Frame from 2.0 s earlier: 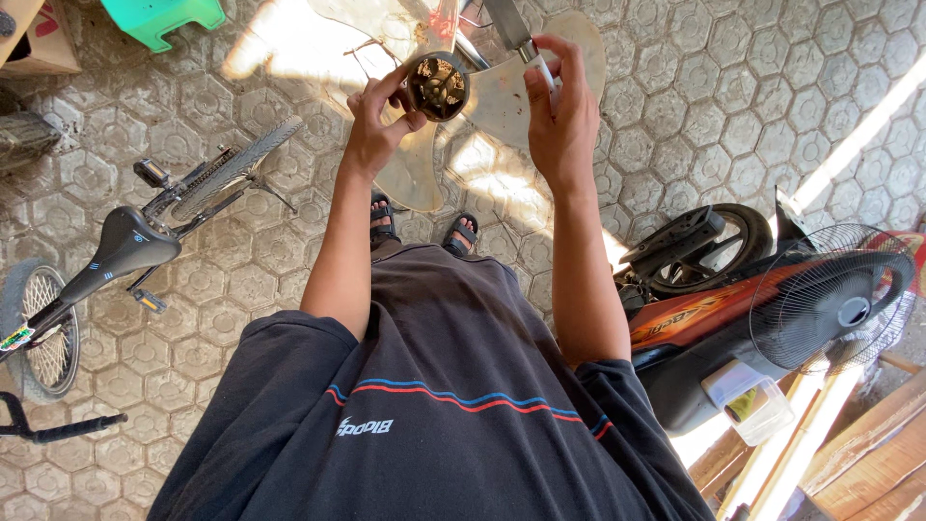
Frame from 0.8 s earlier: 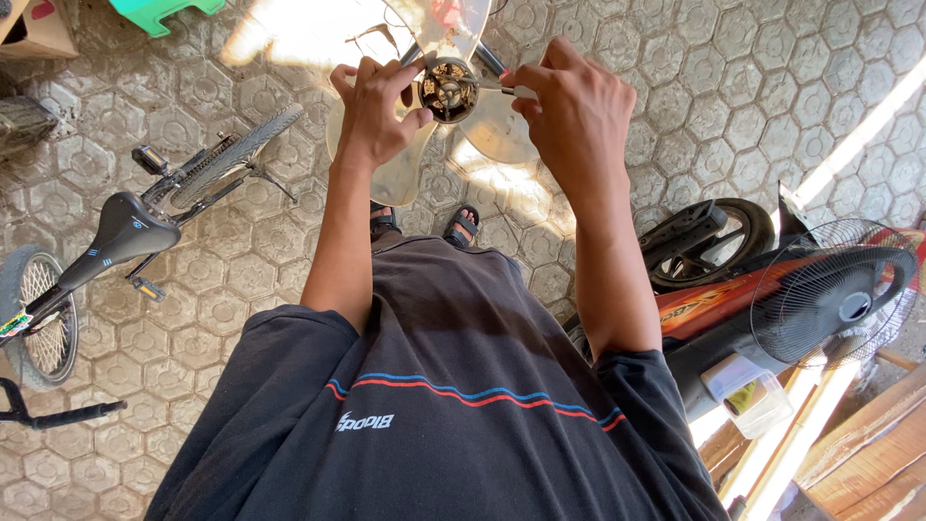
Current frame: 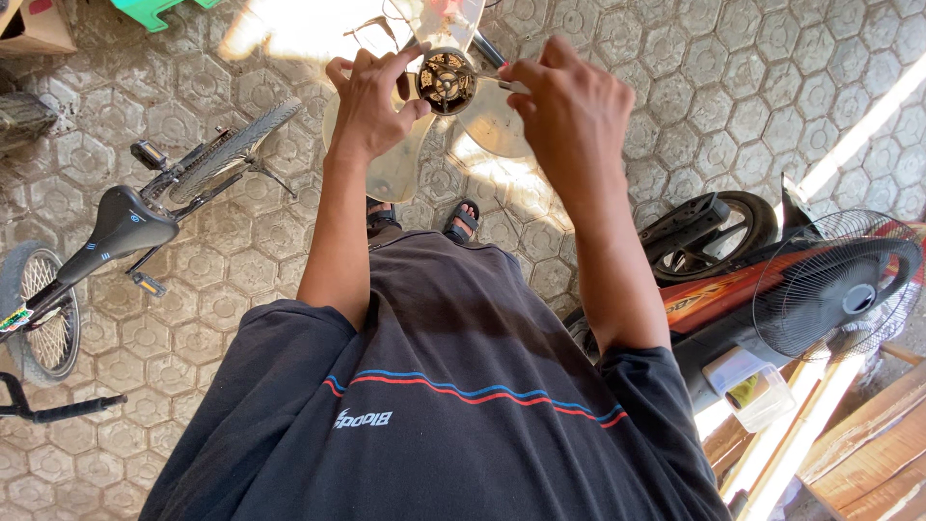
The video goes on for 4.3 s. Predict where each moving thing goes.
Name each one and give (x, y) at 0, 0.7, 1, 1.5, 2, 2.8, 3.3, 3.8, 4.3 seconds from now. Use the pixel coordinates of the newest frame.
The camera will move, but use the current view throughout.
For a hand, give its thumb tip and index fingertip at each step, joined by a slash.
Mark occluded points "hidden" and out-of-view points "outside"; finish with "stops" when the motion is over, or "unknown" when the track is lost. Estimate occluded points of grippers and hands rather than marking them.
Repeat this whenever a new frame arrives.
translucent three-blade fan propeller: (446, 81) (442, 98) (438, 93) (436, 53) (427, 37) (407, 52) (432, 58) (439, 64) (428, 53)
knife with white handle: (499, 82) (503, 89) (519, 71) (493, 95) (459, 103) (492, 78) (440, 86) (506, 26) (478, 53)
left hand: (427, 108)/(421, 52) (422, 118)/(417, 80) (419, 116)/(408, 79) (437, 82)/(400, 53) (411, 79)/(392, 45) (390, 91)/(379, 66) (412, 90)/(403, 68) (421, 97)/(408, 73) (409, 80)/(408, 60)
right hand: (507, 96)/(509, 78) (520, 102)/(521, 78) (540, 91)/(545, 61) (512, 105)/(520, 93) (473, 114)/(482, 101) (511, 103)/(506, 86) (471, 118)/(471, 90) (517, 71)/(523, 45) (508, 92)/(509, 65)

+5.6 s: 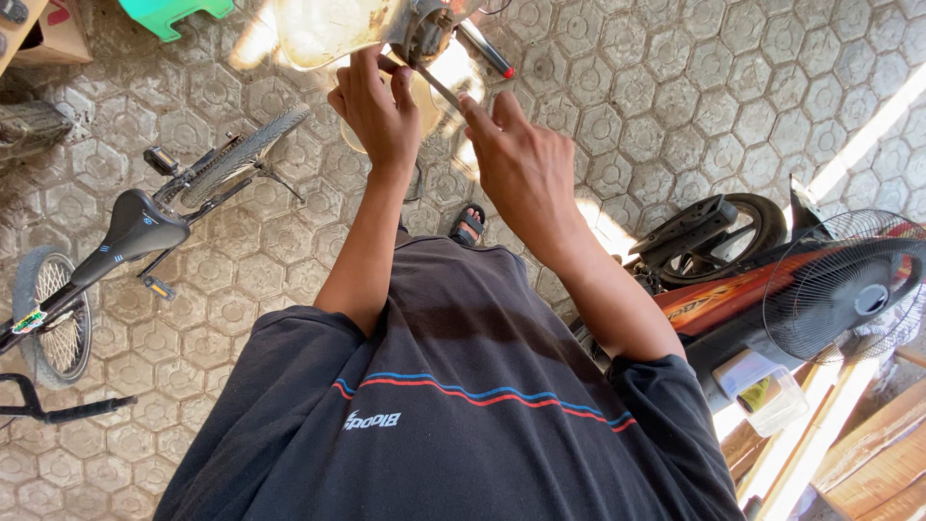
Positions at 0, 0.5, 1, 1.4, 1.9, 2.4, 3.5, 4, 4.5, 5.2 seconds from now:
translucent three-blade fan propeller: (424, 32) (423, 37) (423, 37) (421, 37) (408, 36) outside (423, 5) (427, 4) (421, 8) (418, 21)
knife with white handle: (450, 97) (456, 99) (460, 98) (459, 95) (550, 38) (563, 40) (477, 48) (493, 37) (482, 54) (471, 72)
left hand: (406, 58)/(390, 51) (404, 69)/(385, 47) (403, 73)/(385, 39) (399, 74)/(389, 42) (391, 70)/(375, 49) outside (388, 12)/(409, 10) (380, 15)/(390, 4) (376, 19)/(385, 4) (371, 44)/(384, 27)
right hand: (470, 128)/(468, 98) (478, 115)/(477, 99) (485, 118)/(479, 96) (487, 112)/(478, 92) (562, 71)/(561, 45) (572, 71)/(579, 44) (499, 91)/(502, 55) (516, 78)/(525, 44) (505, 88)/(505, 69) (490, 101)/(492, 85)

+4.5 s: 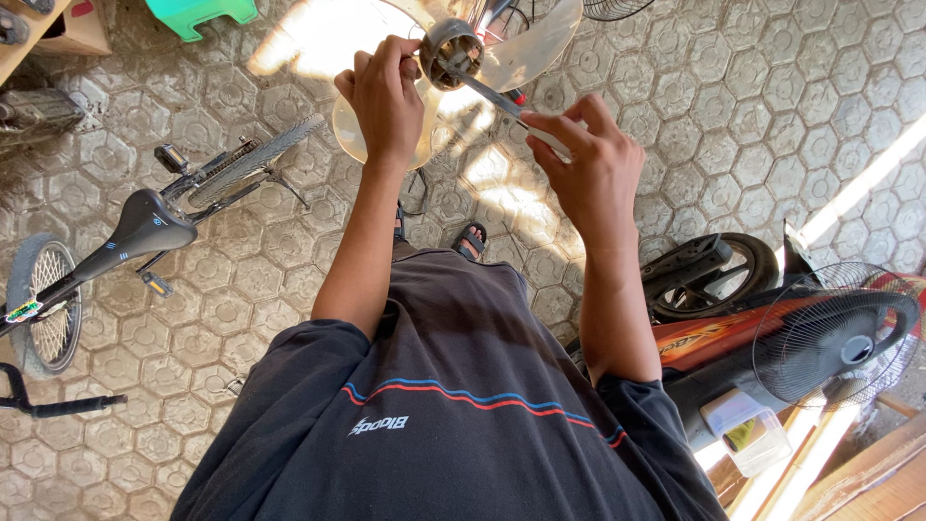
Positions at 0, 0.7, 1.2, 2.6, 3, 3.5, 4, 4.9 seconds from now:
translucent three-blade fan propeller: (451, 54) (445, 63) (446, 71) (475, 47) (506, 1) (491, 20) (486, 29) (468, 18)
knife with white handle: (508, 106) (497, 122) (484, 133) (528, 100) (608, 116) (559, 108) (533, 91) (532, 68)
left hand: (408, 59)/(417, 47) (399, 79)/(413, 65) (398, 74)/(414, 70) (444, 31)/(448, 24) outside (444, 22)/(458, 17) (439, 29)/(453, 25) (424, 15)/(436, 5)
right hand: (527, 138)/(529, 121) (513, 150)/(516, 136) (490, 156)/(498, 141) (557, 122)/(558, 105) (604, 128)/(612, 110) (573, 136)/(584, 115) (533, 123)/(546, 109) (550, 84)/(555, 64)

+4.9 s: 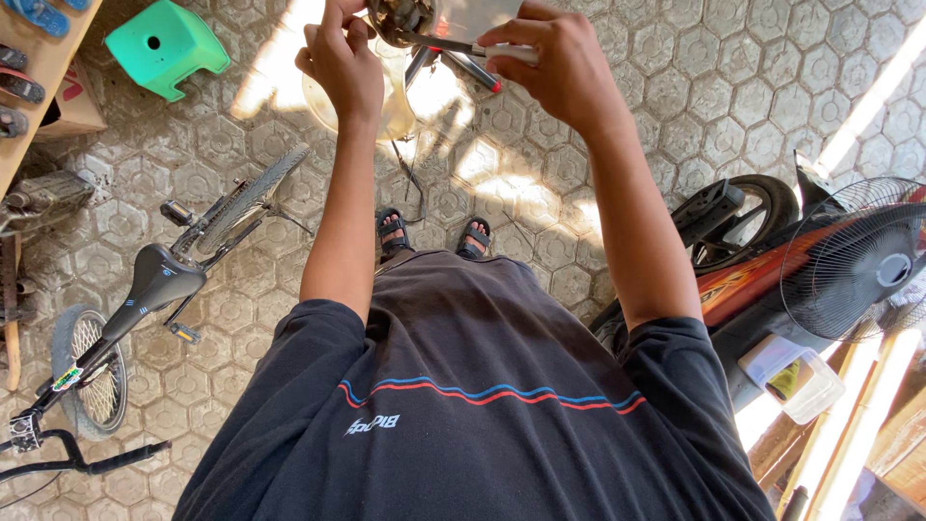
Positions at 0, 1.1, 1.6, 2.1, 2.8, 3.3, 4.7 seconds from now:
translucent three-blade fan propeller: (401, 16) outside (403, 2) (401, 14) (404, 24) (401, 30) (377, 36)
knife with white handle: (466, 48) (454, 40) (474, 40) (447, 51) (464, 74) (442, 68) (468, 71)
left hand: (358, 23)/(366, 10) (364, 3)/(371, 4) (359, 22)/(367, 4) (361, 37)/(373, 21) (363, 31)/(369, 22) (358, 40)/(368, 31) (340, 60)/(350, 44)
right hand: (487, 60)/(487, 39) (473, 68)/(474, 47) (501, 65)/(497, 47) (470, 76)/(472, 59) (478, 89)/(492, 81) (467, 88)/(455, 81) (486, 83)/(484, 68)

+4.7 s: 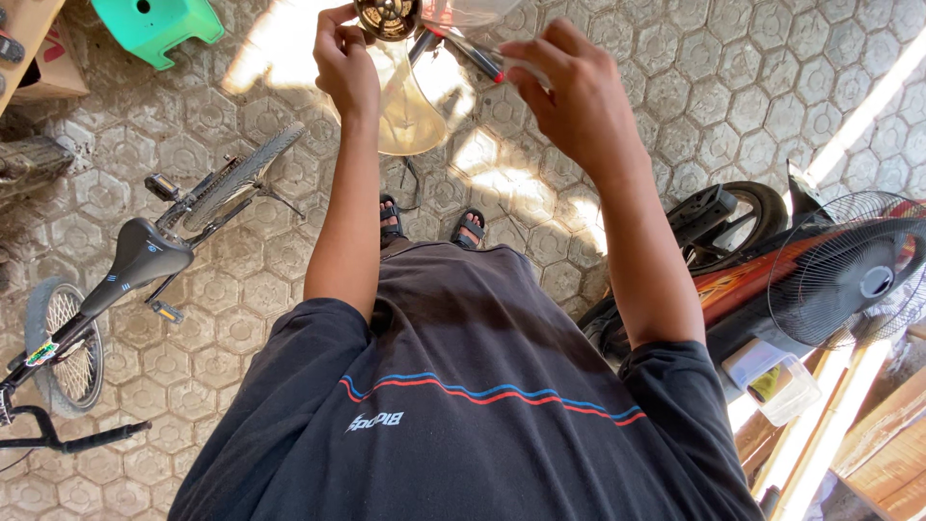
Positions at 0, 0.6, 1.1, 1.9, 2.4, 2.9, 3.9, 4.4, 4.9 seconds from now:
translucent three-blade fan propeller: (388, 13) (405, 14) (420, 31) (406, 24) (400, 22) (389, 11) (393, 13) (399, 16) (409, 30)
knife with white handle: (488, 56) (470, 49) (474, 71) (462, 71) (463, 73) (457, 54) (497, 33) (459, 54) (455, 58)
left hand: (347, 35)/(360, 19) (358, 21)/(369, 9) (365, 22)/(386, 20) (356, 24)/(370, 12) (352, 33)/(362, 14) outside/(351, 14) (336, 11)/(351, 24) (348, 18)/(361, 16) (378, 2)/(378, 19)
right hand: (506, 70)/(504, 54) (484, 84)/(486, 71) (479, 89)/(484, 75) (475, 95)/(474, 77) (479, 95)/(482, 79) (474, 104)/(467, 77) (524, 68)/(508, 52) (485, 81)/(472, 71) (477, 104)/(467, 76)

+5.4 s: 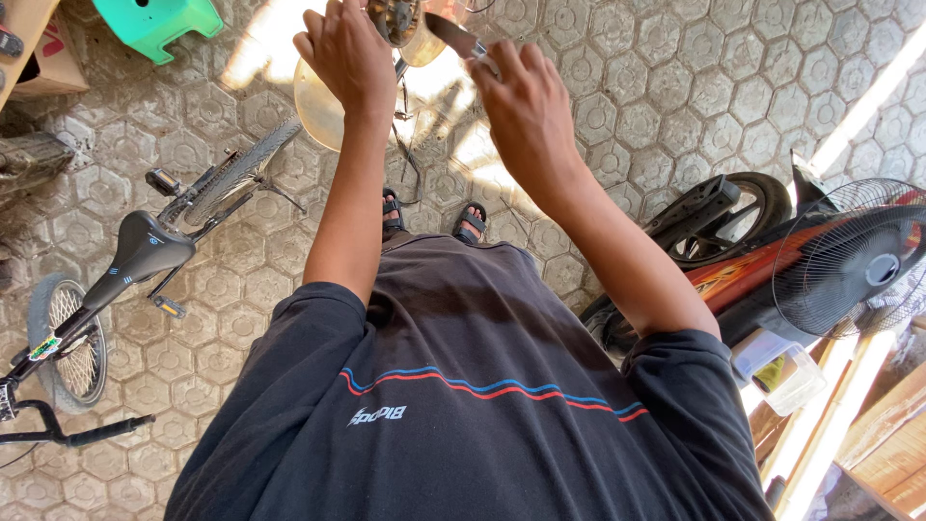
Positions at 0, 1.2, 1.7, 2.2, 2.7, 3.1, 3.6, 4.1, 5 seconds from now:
translucent three-blade fan propeller: (394, 19) (376, 28) (394, 33) (395, 18) (404, 21) (407, 21) (395, 11) outside outside
knife with white handle: (463, 42) (430, 66) (475, 60) (451, 68) (474, 73) (458, 64) (451, 67) (481, 2) outside
left hand: (360, 5)/(359, 5) (343, 40)/(341, 34) (363, 42)/(361, 28) (352, 36)/(362, 21) (360, 40)/(374, 21) (361, 32)/(375, 24) (351, 35)/(363, 19) (378, 16)/(367, 6) (349, 11)/(351, 0)
right hand: (498, 87)/(482, 65) (477, 99)/(446, 77) (495, 105)/(488, 91) (480, 120)/(464, 84) (487, 127)/(484, 100) (490, 111)/(475, 76) (495, 100)/(465, 80) (531, 40)/(523, 13) outside/(509, 24)

